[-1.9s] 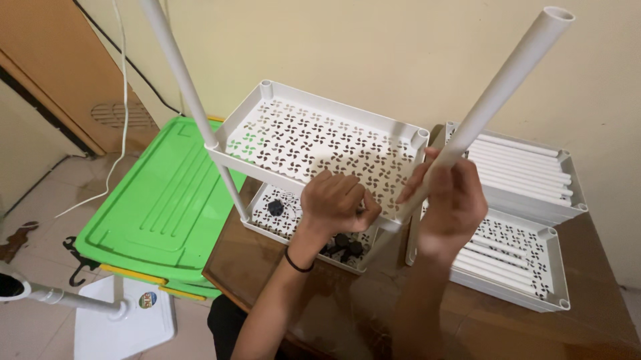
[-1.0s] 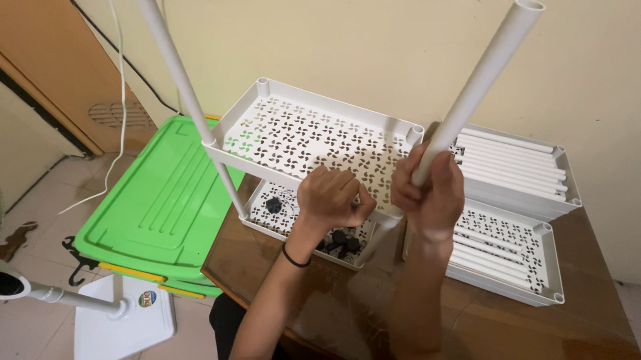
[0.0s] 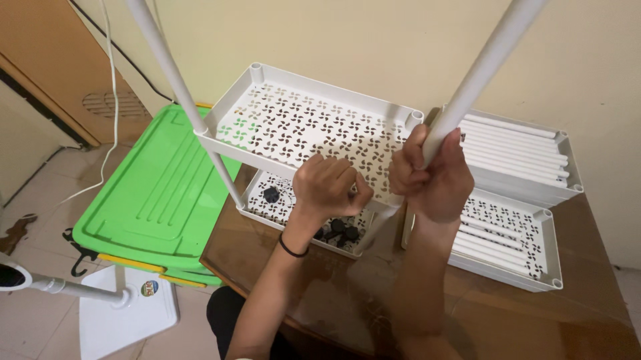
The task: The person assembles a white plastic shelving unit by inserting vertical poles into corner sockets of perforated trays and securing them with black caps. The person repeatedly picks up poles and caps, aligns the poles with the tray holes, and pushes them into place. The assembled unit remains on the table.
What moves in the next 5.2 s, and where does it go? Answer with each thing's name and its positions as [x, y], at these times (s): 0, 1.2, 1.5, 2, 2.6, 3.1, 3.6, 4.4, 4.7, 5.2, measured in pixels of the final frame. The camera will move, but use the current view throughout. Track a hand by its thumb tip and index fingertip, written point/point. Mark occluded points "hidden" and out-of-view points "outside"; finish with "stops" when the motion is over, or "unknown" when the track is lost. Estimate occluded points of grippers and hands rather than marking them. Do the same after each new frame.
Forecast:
white plastic pole: [459, 105] [454, 100] [454, 106] [448, 106] [440, 108] [444, 108] [440, 110] [445, 105] [440, 107] [436, 110]
right hand: [465, 128]/[422, 165] [430, 145]/[426, 136] [424, 143]/[415, 136] [452, 131]/[412, 149] [413, 139]/[411, 142] [434, 133]/[410, 147] [418, 146]/[401, 150] [419, 148]/[403, 155] [425, 143]/[401, 158] [434, 139]/[398, 159]

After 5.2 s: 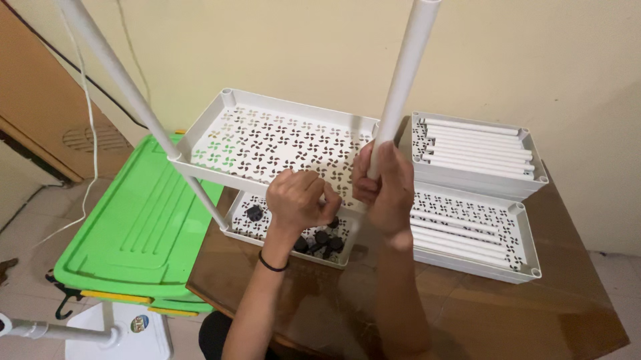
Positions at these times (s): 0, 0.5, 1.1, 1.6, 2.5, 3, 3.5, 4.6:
right hand: [391, 145]/[362, 167] [376, 157]/[369, 155] [384, 155]/[363, 180] [391, 151]/[370, 179] [392, 149]/[370, 177] [389, 156]/[362, 179] [375, 164]/[377, 149] [397, 153]/[368, 170]

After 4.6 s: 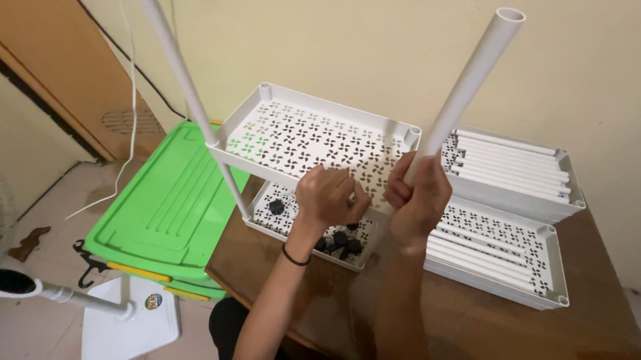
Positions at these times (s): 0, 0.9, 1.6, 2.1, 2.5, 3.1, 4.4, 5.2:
white plastic pole: [441, 126] [446, 118] [451, 118] [451, 111] [451, 116] [450, 120] [437, 128] [435, 132]
right hand: [436, 158]/[403, 173] [424, 169]/[399, 182] [451, 94]/[431, 115] [490, 91]/[438, 134] [430, 121]/[418, 121] [474, 110]/[435, 146] [452, 113]/[422, 148] [436, 132]/[408, 139]

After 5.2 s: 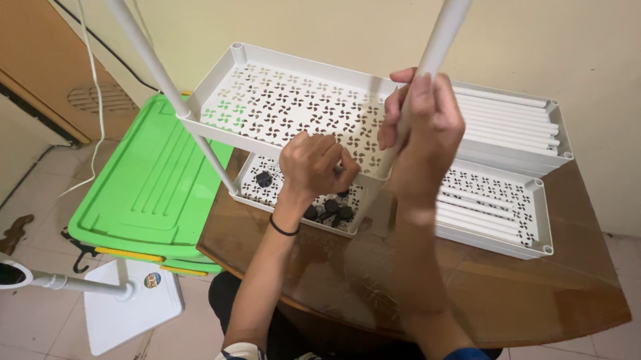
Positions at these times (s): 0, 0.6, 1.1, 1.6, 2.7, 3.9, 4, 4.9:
white plastic pole: [423, 80] [424, 78] [416, 78] [412, 82] [411, 88] [402, 89] [394, 82] [327, 112]
left hand: [341, 149]/[330, 167] [341, 148]/[330, 166] [342, 149]/[331, 167] [338, 150]/[328, 167] [338, 149]/[327, 166] [338, 149]/[327, 170] [337, 148]/[325, 168] [219, 80]/[219, 41]
right hand: [424, 79]/[393, 91] [454, 63]/[407, 109] [449, 54]/[400, 109] [416, 78]/[384, 91] [397, 110]/[403, 101] [383, 132]/[378, 113] [377, 140]/[382, 116] [408, 134]/[407, 122]

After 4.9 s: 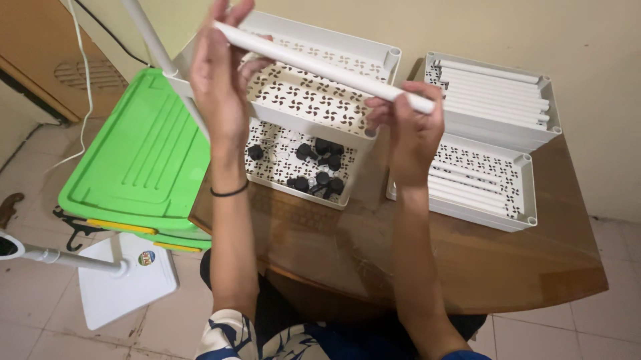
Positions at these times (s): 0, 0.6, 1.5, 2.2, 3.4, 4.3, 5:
white plastic pole: [322, 68] [480, 125] [472, 155] [466, 161] [447, 166] stops
left hand: [215, 31]/outside [386, 133]/[388, 115] [434, 147]/[435, 135] [452, 170]/[438, 143] [445, 171]/[462, 151] [171, 103]/[152, 74] [215, 103]/[213, 106]
right hand: [402, 95]/[402, 84] [593, 123]/[598, 100] [520, 166]/[531, 163] [512, 163]/[514, 173] [485, 140]/[520, 109] [352, 138]/[388, 96] [376, 78]/[400, 29]

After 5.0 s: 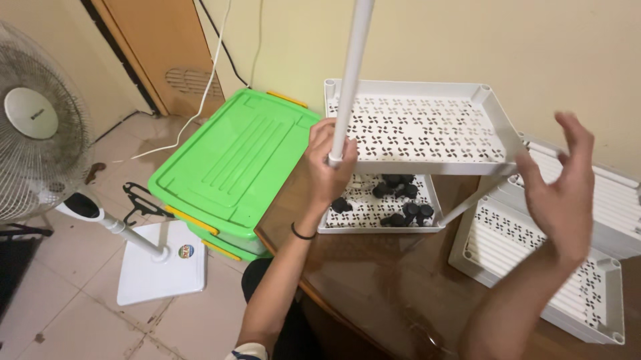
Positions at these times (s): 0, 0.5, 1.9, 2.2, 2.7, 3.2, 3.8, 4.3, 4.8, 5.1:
white plastic pole: [353, 70] [371, 75] [376, 78] [375, 81] [365, 72] [370, 83] [372, 86] [387, 91] stops
white two-tier shelving unit: [419, 143] [431, 146] [431, 137] stops
left hand: [354, 143]/[351, 145] [366, 155]/[366, 151] [364, 156]/[368, 152] [366, 145]/[361, 128] [357, 159]/[358, 159] [370, 166]/[368, 151] [345, 163]/[362, 158] [302, 181]/[307, 175] [295, 190]/[306, 183] [290, 192]/[305, 186]
right hand: [520, 155]/[560, 117] [360, 100]/[362, 87] [371, 102]/[354, 106] [362, 93]/[350, 113] [363, 90]/[355, 127] [374, 89]/[352, 113] [353, 72]/[353, 114] [372, 74]/[375, 123] [373, 73]/[376, 117] [375, 74]/[378, 118]

